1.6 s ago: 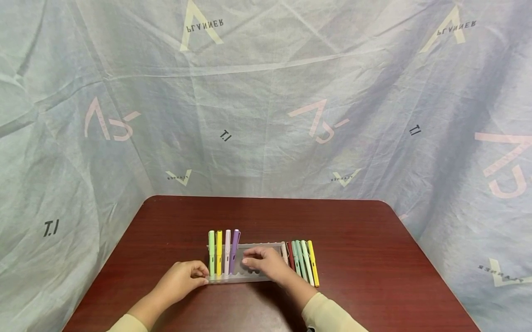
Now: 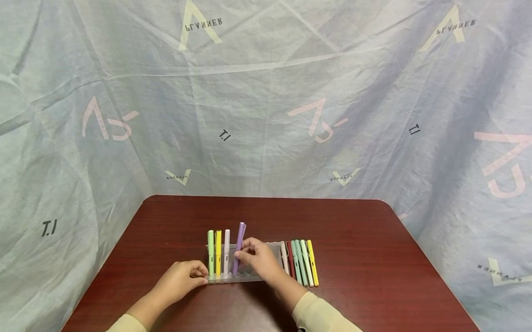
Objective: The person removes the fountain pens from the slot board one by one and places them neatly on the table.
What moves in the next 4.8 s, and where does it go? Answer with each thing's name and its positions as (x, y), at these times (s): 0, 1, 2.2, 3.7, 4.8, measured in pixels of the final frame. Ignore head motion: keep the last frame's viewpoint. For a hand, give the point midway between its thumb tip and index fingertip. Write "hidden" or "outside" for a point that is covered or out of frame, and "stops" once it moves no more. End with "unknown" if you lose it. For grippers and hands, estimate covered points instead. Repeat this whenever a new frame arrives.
purple fountain pen: (239, 248) (254, 256) (276, 255) (321, 255) (319, 261)
right hand: (240, 253) (254, 260) (277, 258) (322, 256) (321, 263)

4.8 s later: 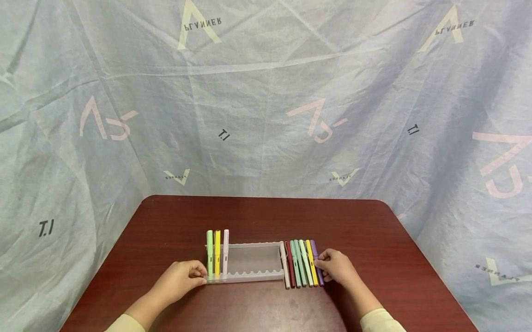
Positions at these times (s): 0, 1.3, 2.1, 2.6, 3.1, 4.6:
right hand: (320, 263) (306, 242) (272, 252) (253, 255) (237, 258) (227, 259)

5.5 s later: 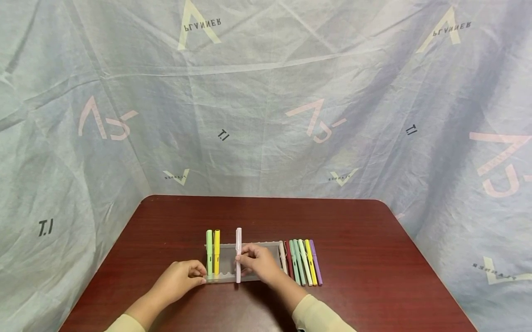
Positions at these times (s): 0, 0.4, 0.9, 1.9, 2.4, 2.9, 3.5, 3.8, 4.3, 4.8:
pale lilac fountain pen: (239, 255) (250, 254) (262, 254) (298, 249) (317, 252) (323, 259) stops
right hand: (239, 258) (250, 258) (263, 257) (299, 251) (317, 253) (324, 261) (324, 261) (323, 261) (324, 259) (320, 246)

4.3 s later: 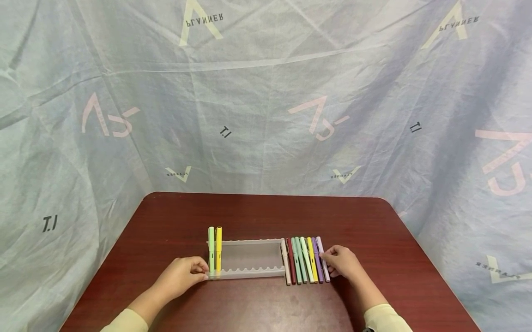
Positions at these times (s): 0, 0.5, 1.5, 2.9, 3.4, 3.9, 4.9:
yellow fountain pen: (219, 249) (219, 249) (219, 249) (219, 249) (219, 249) (221, 245) (242, 251)
right hand: (326, 257) (322, 243) (269, 251) (223, 255) (220, 257) (223, 251) (243, 256)

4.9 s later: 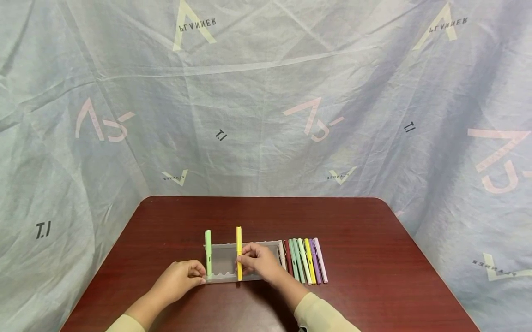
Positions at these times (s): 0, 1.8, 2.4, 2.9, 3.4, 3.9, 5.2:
yellow fountain pen: (239, 254) (280, 252) (313, 248) (328, 255) (326, 260) stops
right hand: (241, 259) (282, 256) (314, 251) (330, 257) (330, 262) (329, 262) (272, 250)

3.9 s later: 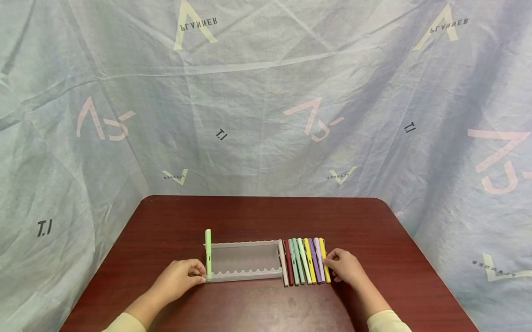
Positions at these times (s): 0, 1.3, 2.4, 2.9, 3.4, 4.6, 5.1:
light green fountain pen: (209, 252) (209, 252) (209, 252) (209, 252) (208, 254) (227, 254) (238, 253)
right hand: (329, 261) (272, 250) (222, 257) (213, 257) (211, 261) (227, 258) (238, 258)

